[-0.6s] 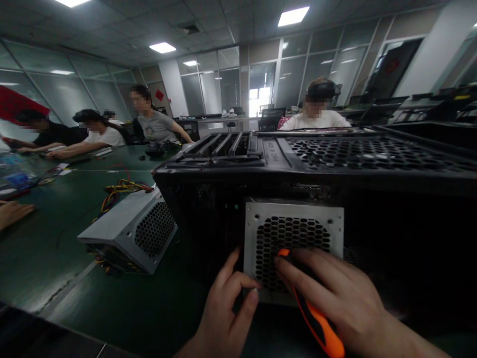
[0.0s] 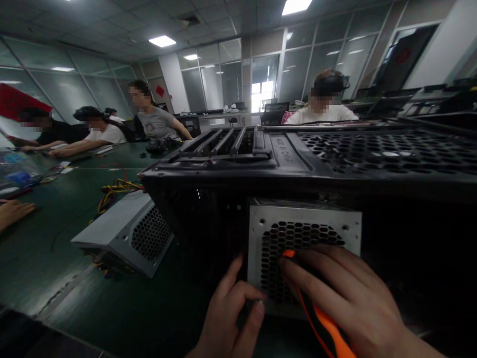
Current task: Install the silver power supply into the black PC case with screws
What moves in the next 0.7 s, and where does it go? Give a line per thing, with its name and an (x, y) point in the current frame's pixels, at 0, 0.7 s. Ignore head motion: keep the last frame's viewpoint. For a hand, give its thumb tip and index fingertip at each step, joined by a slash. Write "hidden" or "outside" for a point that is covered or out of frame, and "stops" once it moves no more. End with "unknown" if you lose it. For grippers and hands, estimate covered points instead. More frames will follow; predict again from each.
right hand: (311, 278)/(282, 264) (296, 273)/(275, 260)

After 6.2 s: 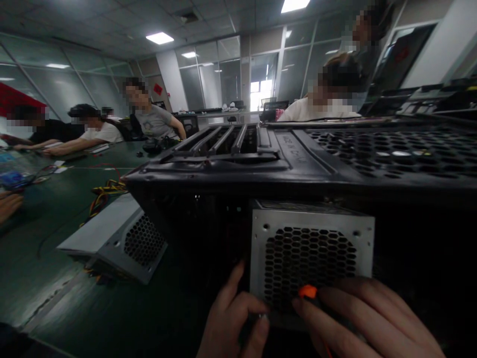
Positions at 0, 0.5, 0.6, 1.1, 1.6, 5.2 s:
orange and black screwdriver: hidden (309, 291) (309, 289) (307, 289) (307, 291) (314, 300)
small silver screw: (264, 315) (262, 314) (262, 313) (263, 314) (262, 343) (261, 327)
left hand: (262, 316)/(265, 314) (260, 316)/(264, 313) (260, 316)/(264, 313) (261, 318)/(264, 312) (257, 339)/(260, 329) (253, 327)/(258, 333)

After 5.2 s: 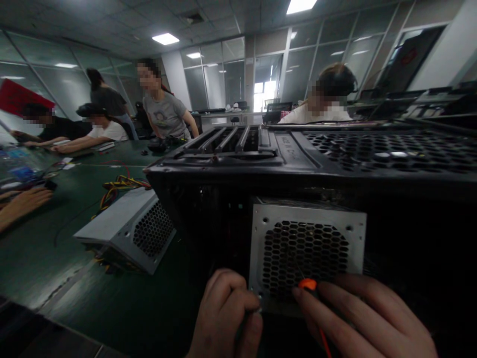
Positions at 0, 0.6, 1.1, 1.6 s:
orange and black screwdriver: (308, 285) (300, 275) (342, 331) outside
small silver screw: (259, 309) (252, 314) (255, 316) (260, 332)
left hand: (251, 309)/(256, 316) (245, 312)/(250, 322) (244, 317)/(252, 323) (250, 335)/(258, 345)
right hand: (334, 328)/(296, 295) (321, 307)/(290, 286) unknown

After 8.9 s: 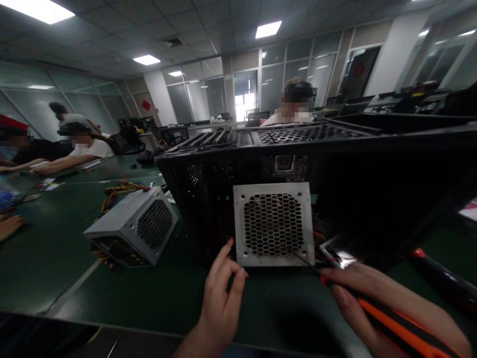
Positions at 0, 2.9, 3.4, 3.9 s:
orange and black screwdriver: (328, 280) hidden hidden (346, 307)

